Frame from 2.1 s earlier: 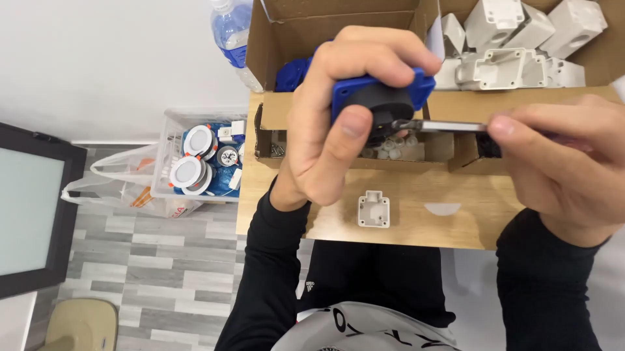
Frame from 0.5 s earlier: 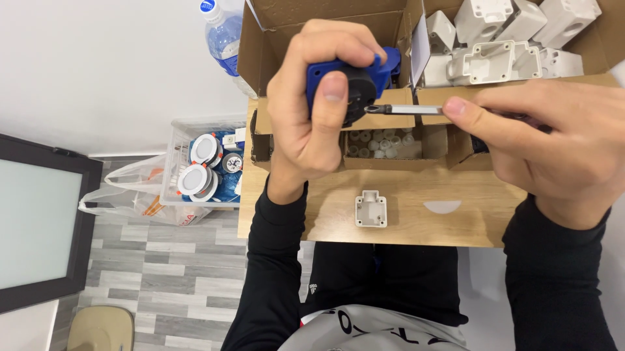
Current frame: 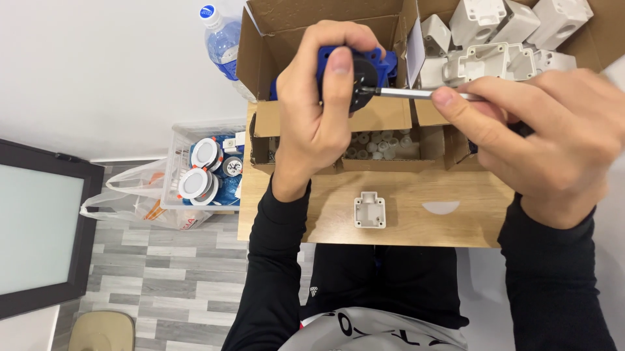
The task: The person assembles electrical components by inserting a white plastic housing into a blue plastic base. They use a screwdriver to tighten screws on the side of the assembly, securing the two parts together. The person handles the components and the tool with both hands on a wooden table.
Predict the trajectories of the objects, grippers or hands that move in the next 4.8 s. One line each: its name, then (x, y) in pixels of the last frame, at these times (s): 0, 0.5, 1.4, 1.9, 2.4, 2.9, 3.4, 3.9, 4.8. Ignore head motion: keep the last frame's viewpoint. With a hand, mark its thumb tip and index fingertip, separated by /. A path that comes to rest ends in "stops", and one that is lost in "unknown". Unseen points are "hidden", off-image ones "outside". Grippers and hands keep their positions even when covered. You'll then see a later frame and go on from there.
blue socket with hinged lid and black back: (353, 76) (352, 91) (349, 83) (346, 93) (343, 70) (369, 63) (433, 84) (431, 105) (428, 110)
orange-handled screwdriver: (459, 96) (446, 112) (452, 112) (443, 124) (514, 71) (534, 86) (469, 131) (533, 139) (512, 154)
left hand: (341, 53)/(369, 47) (353, 99)/(367, 65) (329, 55)/(360, 54) (349, 111)/(353, 66) (376, 93)/(342, 33) (334, 38)/(393, 17) (418, 67)/(449, 32) (407, 63)/(459, 64) (404, 79)/(461, 59)
right hand: (506, 73)/(440, 96) (472, 86)/(436, 105) (459, 84)/(418, 110) (485, 104)/(437, 112) (523, 65)/(522, 51) (494, 74)/(528, 32) (423, 76)/(446, 43) (463, 157)/(446, 77) (425, 156)/(460, 77)

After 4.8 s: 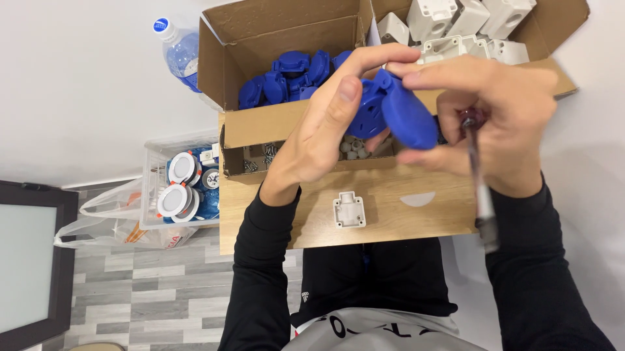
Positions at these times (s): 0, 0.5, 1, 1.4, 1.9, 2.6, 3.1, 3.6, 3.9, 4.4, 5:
blue socket with hinged lid and black back: (389, 110) (387, 115) (384, 108) (398, 113) (414, 117) (374, 117) (268, 94) (206, 26) (204, 31) (245, 58) hidden
orange-handled screwdriver: (474, 146) (448, 155) (453, 154) (469, 155) (491, 155) (486, 153) (476, 150) (432, 165) (398, 203) (362, 209) (419, 166)
white plastic housing: (350, 211) (350, 211) (350, 211) (350, 211) (350, 211) (350, 211) (350, 211) (350, 211) (350, 211) (349, 217) (371, 152)
left hand: (357, 83)/(415, 58) (378, 120)/(411, 46) (400, 142)/(387, 78) (394, 148)/(389, 79) (405, 136)/(417, 98) (397, 148)/(366, 91) (325, 88)/(258, 63) (222, 45)/outside (228, 18)/outside (270, 61)/(265, 38) (364, 113)/(362, 47)
right hand: (393, 155)/(417, 75) (377, 132)/(407, 90) (377, 132)/(407, 87) (387, 144)/(422, 82) (408, 153)/(431, 75) (401, 139)/(428, 76) (395, 140)/(409, 92) (384, 159)/(380, 121) (401, 204)/(345, 187) (366, 223)/(347, 209) (378, 185)/(359, 116)

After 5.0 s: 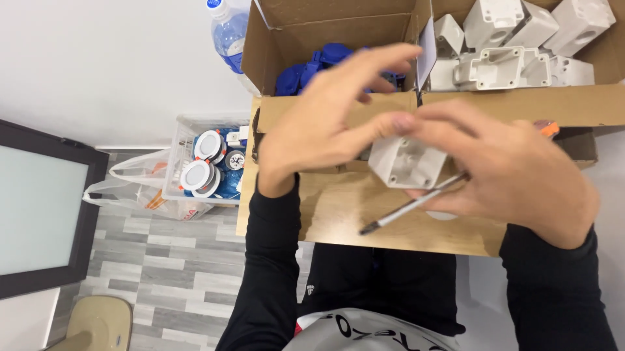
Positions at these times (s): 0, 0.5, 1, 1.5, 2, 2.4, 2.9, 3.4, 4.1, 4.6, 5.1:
orange-handled screwdriver: (454, 181) (498, 183) (519, 189) (542, 190) (530, 182) (528, 182) (506, 174) (529, 184) (557, 203) (547, 200) (542, 192)
white plastic housing: (407, 159) (454, 137) (469, 129) (464, 118) (473, 138) (459, 143) (446, 131) (455, 134) (491, 159) (488, 156) (486, 148)
left hand: (409, 118)/(417, 49) (431, 130)/(470, 63) (426, 135)/(466, 48) (457, 169)/(438, 57) (463, 172)/(442, 88) (452, 178)/(425, 96) (451, 167)/(423, 83) (466, 193)/(436, 77) (423, 196)/(460, 99) (405, 181)/(475, 86) (411, 170)/(475, 79)
right hand: (405, 193)/(400, 120) (424, 150)/(459, 94) (432, 159)/(492, 95) (438, 159)/(509, 93) (453, 157)/(492, 81) (461, 139)/(498, 115) (447, 131)/(490, 91) (451, 169)/(519, 117) (506, 107)/(489, 135) (504, 176)/(530, 121) (501, 157)/(523, 112)

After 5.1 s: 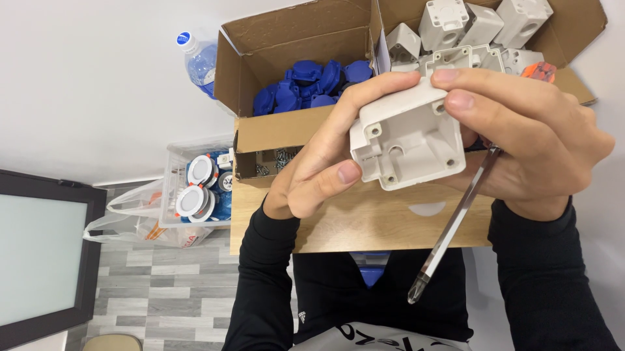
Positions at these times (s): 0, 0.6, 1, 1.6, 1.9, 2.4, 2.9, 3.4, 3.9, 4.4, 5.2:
orange-handled screwdriver: (484, 171) (485, 169) (484, 167) (484, 167) (484, 167) (484, 167) (482, 167) (479, 169) (475, 172) (475, 171) (471, 176)
white plastic housing: (409, 137) (409, 138) (407, 139) (406, 140) (406, 140) (406, 142) (404, 139) (402, 138) (402, 138) (400, 138) (398, 150)
left hand: (357, 165)/(409, 77) (358, 168)/(407, 79) (359, 172)/(405, 80) (362, 175)/(404, 82) (364, 181)/(402, 85) (367, 187)/(402, 88) (370, 189)/(396, 89) (370, 192)/(397, 90) (371, 191)/(398, 90) (372, 193)/(397, 90) (356, 185)/(399, 92)
right hand: (444, 143)/(457, 100) (435, 157)/(455, 101) (430, 171)/(460, 93) (433, 176)/(458, 92) (430, 171)/(458, 98) (423, 171)/(460, 100) (414, 153)/(457, 100) (421, 145)/(453, 122) (431, 142)/(457, 130) (435, 142)/(462, 133) (449, 153)/(463, 140)

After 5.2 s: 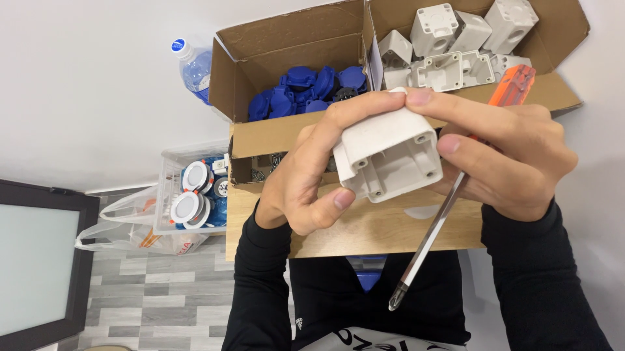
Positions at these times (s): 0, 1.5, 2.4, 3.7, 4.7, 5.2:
orange-handled screwdriver: (461, 179) (463, 176) hidden (442, 203) (490, 196) (478, 199)
assembled white and blue socket box: hidden hidden hidden hidden (259, 158) (225, 170)
left hand: (348, 190)/(388, 97) (355, 187)/(385, 90) (382, 115)/(384, 73) (241, 174)/(225, 170) (270, 164)/(256, 156) (232, 176)/(220, 168)
right hand: (438, 157)/(452, 145) (418, 143)/(431, 125) (500, 37)/(548, 69) (411, 207)/(397, 203) (457, 188)/(454, 186) (442, 189)/(439, 189)

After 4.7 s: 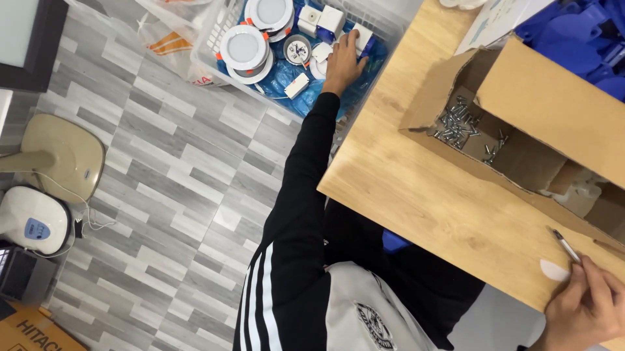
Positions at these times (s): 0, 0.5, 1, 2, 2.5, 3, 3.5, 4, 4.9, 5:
orange-handled screwdriver: (596, 278) (585, 275) (577, 275) stops
assembled white and blue socket box: (359, 39) (336, 43) (350, 177) (523, 276) (520, 275) (512, 280) (517, 277) (520, 279) (526, 284) (507, 268)
small white cable gland cap: hidden hidden hidden (522, 267) (520, 267) (520, 274) (523, 271) (530, 272) (540, 274) hidden
left hand: (367, 57)/(358, 35) (340, 57)/(331, 34) (350, 192)/(342, 162) (526, 275)/(553, 270) (527, 278)/(527, 263) (512, 276)/(532, 274) (515, 272)/(543, 267) (519, 277)/(544, 277) (541, 281)/(557, 277) (544, 280)/(546, 269)
right hand: (587, 260)/(587, 258) (576, 254)/(574, 253) (567, 269)/(576, 273) (494, 274)/(536, 262) (495, 275)/(538, 264) (487, 273)/(531, 267) (489, 275)/(533, 263) (490, 273)/(532, 260) (489, 273)/(535, 263) (486, 270)/(526, 260)

